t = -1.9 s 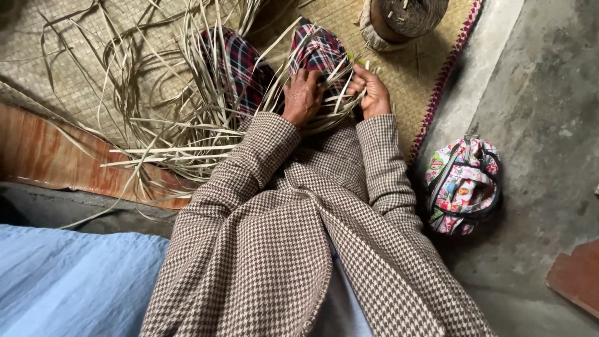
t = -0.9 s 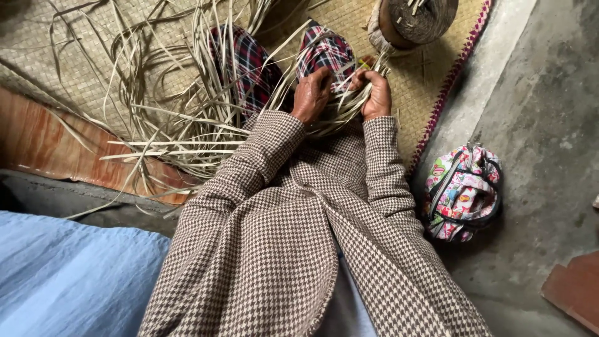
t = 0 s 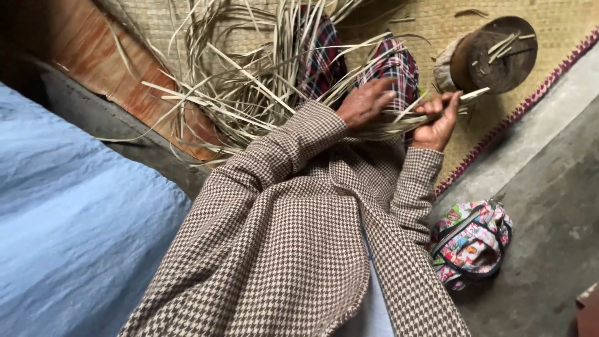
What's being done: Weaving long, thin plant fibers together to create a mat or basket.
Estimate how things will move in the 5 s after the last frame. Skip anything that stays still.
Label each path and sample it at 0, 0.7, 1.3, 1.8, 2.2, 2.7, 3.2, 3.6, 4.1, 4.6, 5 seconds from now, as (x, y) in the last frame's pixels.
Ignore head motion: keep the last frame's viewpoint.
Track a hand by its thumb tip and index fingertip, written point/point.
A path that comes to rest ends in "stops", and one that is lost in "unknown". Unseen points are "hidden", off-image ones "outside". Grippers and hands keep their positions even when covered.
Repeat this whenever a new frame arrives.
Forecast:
bundle of dried plant fibers: (360, 133) (346, 129) (360, 137) (348, 126) (354, 122) (350, 124) (339, 142) (334, 144) (334, 141) (347, 133) (361, 135)
single long fiber strip: hidden hidden hidden (327, 36) (228, 11) (243, 16) (327, 12) (353, 8) (351, 42) (294, 81) (320, 61)
left hand: (391, 93)/(394, 81) (322, 106)/(321, 104) (404, 106)/(407, 89) (339, 46)/(354, 55) (235, 11)/(255, 8) (266, 23)/(287, 25) (349, 23)/(373, 30) (370, 22)/(393, 31) (341, 61)/(347, 57) (293, 95)/(285, 101) (382, 115)/(380, 105)
right hand: (464, 95)/(447, 99) (480, 96)/(464, 99) (457, 90)/(438, 96) (474, 101)/(458, 104) (498, 112)/(485, 113) (495, 110)/(481, 111) (392, 99)/(379, 89) (371, 107)/(367, 103) (400, 100)/(395, 99) (478, 107)/(480, 95) (432, 92)/(426, 85)

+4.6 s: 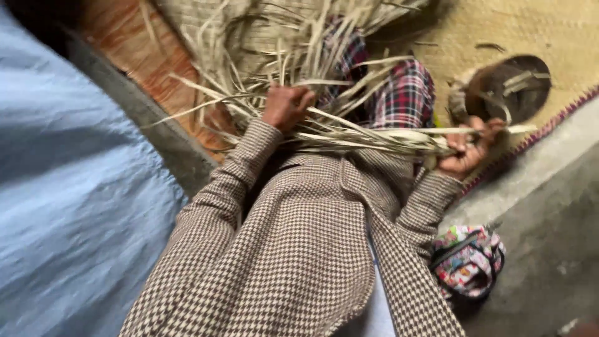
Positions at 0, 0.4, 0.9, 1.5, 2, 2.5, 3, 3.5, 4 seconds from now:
bundle of dried plant fibers: (360, 140) (376, 144) (365, 146) (352, 147) (352, 148) (347, 148) (349, 145) (348, 137) (358, 141)
single long fiber strip: (318, 82) (349, 66) (410, 32) (381, 58) (343, 47) (374, 61) (364, 86) (315, 52) (362, 91)
left hand: (316, 95)/(305, 100) (403, 127)/(402, 118) (425, 69)/(426, 73) (369, 15)/(374, 13) (310, 22)/(323, 30) (351, 51)/(358, 55) (344, 94)/(338, 96) (195, 1)/(200, 11) (351, 99)/(354, 103)
right hand: (493, 132)/(497, 121) (452, 111)/(447, 104) (426, 120)/(431, 90) (422, 122)/(420, 125) (428, 118)/(424, 119) (424, 118)/(420, 94) (440, 112)/(426, 106) (469, 121)/(460, 115) (447, 116)/(439, 109)

